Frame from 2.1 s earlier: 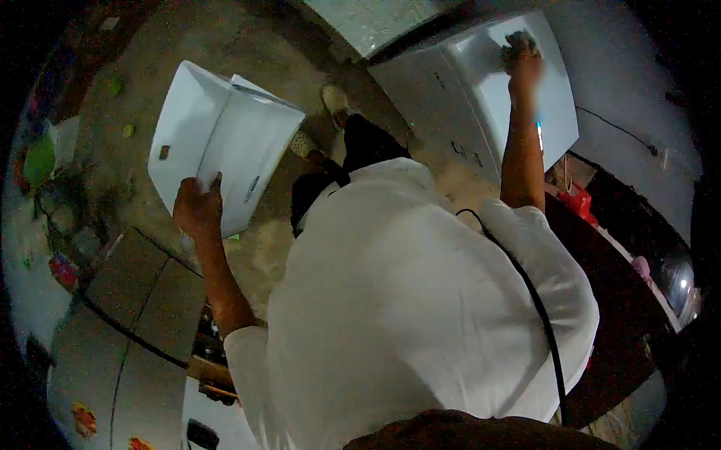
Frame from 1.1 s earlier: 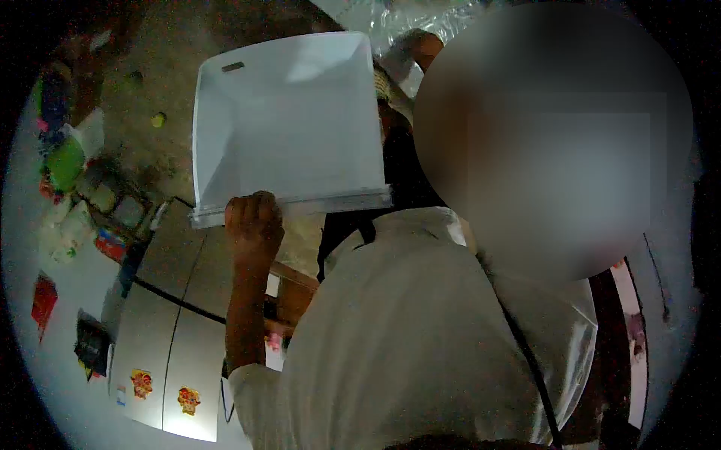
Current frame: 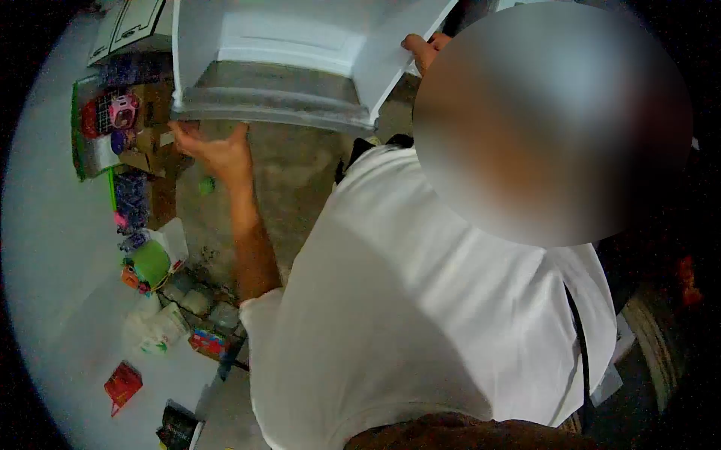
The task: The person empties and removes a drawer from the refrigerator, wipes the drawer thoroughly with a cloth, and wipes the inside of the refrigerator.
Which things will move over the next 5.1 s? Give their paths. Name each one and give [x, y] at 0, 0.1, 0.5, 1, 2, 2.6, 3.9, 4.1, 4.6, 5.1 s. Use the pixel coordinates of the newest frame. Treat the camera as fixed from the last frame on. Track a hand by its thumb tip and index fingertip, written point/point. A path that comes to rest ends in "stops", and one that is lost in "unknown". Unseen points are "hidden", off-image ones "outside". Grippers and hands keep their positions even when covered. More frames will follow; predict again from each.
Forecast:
white plastic fridge drawer with clear front: [293, 54] [301, 56] [319, 86] [318, 95] [360, 81] [371, 74] stops
left hand: [227, 110]/[194, 108] [237, 122]/[222, 118] [267, 132]/[269, 133] [277, 140]/[270, 139] [306, 142]/[288, 133] [303, 130]/[312, 123] [305, 121]/[310, 120] [306, 122]/[308, 120] [306, 122]/[301, 119] [297, 119]/[307, 118]
right hand: [405, 39]/[405, 46] [416, 42]/[417, 47] [418, 53]/[419, 57] [433, 14]/[429, 10] [293, 94]/[290, 92] [295, 88]/[294, 83] [299, 90]/[309, 90] [294, 89]/[304, 90] [308, 94]/[310, 91] [313, 97]/[312, 92]

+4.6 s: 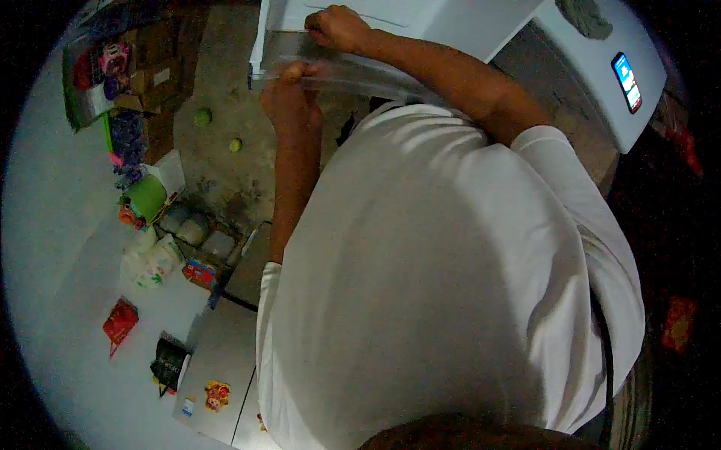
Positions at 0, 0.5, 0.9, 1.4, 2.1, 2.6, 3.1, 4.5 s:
white plastic fridge drawer with clear front: [386, 28] [386, 26] [385, 21] [381, 2] [379, 11] [380, 26] [387, 29] [398, 27]
left hand: [306, 69]/[302, 64] [298, 65]/[308, 64] [300, 70]/[304, 69] [307, 66]/[304, 67] [317, 65]/[312, 67] [316, 69]/[316, 74] [322, 84]/[318, 71] [330, 81]/[326, 66]
right hand: [315, 34]/[318, 32] [320, 38]/[320, 33] [319, 33]/[317, 29] [341, 6]/[341, 3] outside [343, 2]/outside [325, 47]/[327, 45] [331, 43]/[332, 39]

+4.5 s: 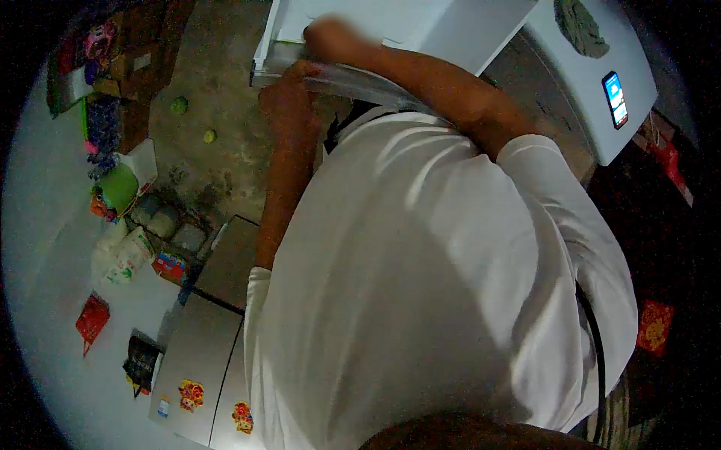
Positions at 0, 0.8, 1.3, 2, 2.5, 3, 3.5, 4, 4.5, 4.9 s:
white plastic fridge drawer with clear front: [385, 34] [386, 32] [386, 35] [371, 36] stops
right hand: [313, 45]/[314, 41] [318, 43]/[319, 39] [312, 43]/[314, 39] [415, 29]/[414, 25] [406, 50]/[403, 47] [397, 58]/[394, 52] [389, 57]/[389, 50] [388, 61]/[387, 56] [388, 60]/[385, 57] [372, 51]/[368, 50]

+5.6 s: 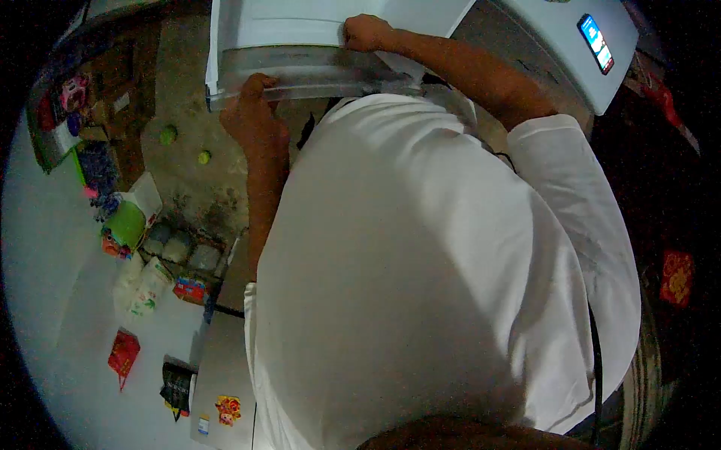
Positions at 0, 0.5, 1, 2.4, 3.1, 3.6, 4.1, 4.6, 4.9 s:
white plastic fridge drawer with clear front: [324, 32] [319, 36] [320, 36] [322, 29] [324, 42] [325, 58] [309, 51] [303, 49] [321, 37]
left hand: [267, 94]/[266, 80] [268, 95]/[267, 97] [269, 98]/[263, 85] [269, 70]/[269, 84] [266, 79]/[271, 86] [289, 94]/[284, 100] [270, 97]/[266, 86] [261, 87]/[265, 84] [269, 65]/[276, 59]
right hand: [348, 44]/[349, 38] [341, 50]/[341, 45] [344, 52]/[345, 48] [358, 22]/[359, 20] [366, 35]/[369, 32] [369, 61]/[364, 57] [359, 53]/[358, 51] [359, 56]/[350, 56] [341, 38]/[351, 38]

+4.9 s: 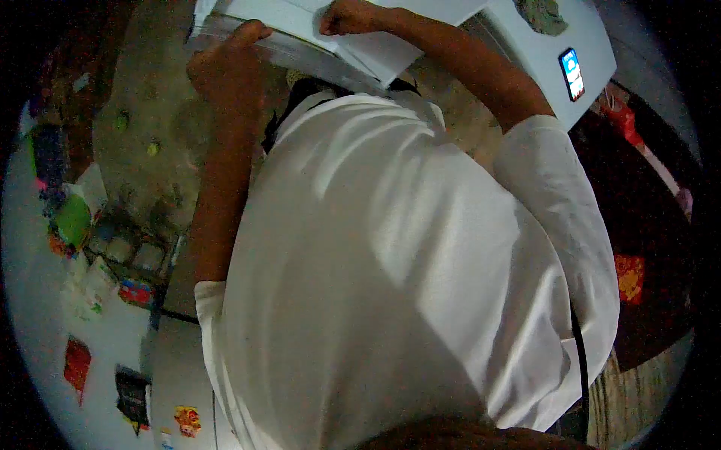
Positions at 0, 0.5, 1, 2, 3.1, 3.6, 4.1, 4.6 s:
white plastic fridge drawer with clear front: [321, 20] [330, 17] [321, 18] [316, 14] [273, 52] [288, 63] [323, 79] [331, 74]
gray-green cleaning cloth: [542, 15] [542, 15] [542, 15] [542, 15] [542, 15] [485, 57] [329, 99] [311, 82]
left hand: [257, 40]/[267, 35] [271, 25]/[270, 29] [258, 37]/[265, 31] [243, 51]/[244, 41] [243, 123]/[240, 121] [249, 121]/[242, 112] [259, 117]/[261, 114] [253, 104]/[258, 102]
right hand: [324, 31]/[333, 33] [345, 49]/[346, 46] [342, 53]/[339, 49] [350, 29]/[353, 24] [476, 4]/outside [458, 15]/[463, 5] [322, 96]/[317, 87] [299, 74]/[293, 68]

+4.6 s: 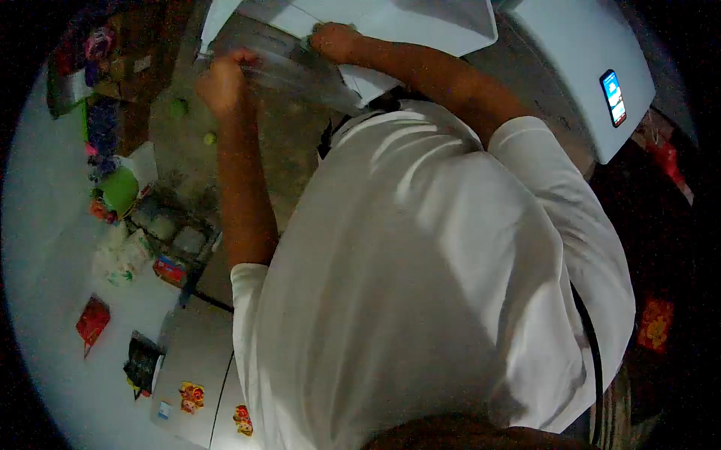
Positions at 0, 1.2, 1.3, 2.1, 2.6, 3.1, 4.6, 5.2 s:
white plastic fridge drawer with clear front: [344, 32] [302, 24] [287, 16] hidden hidden hidden hidden hidden
gray-green cleaning cloth: [318, 38] outside outside [191, 61] hidden hidden hidden [80, 80]
left hand: [244, 56]/[252, 55] outside outside/[126, 3] unknown
right hand: [323, 47]/[318, 40] outside outside [257, 19]/[227, 14] unknown

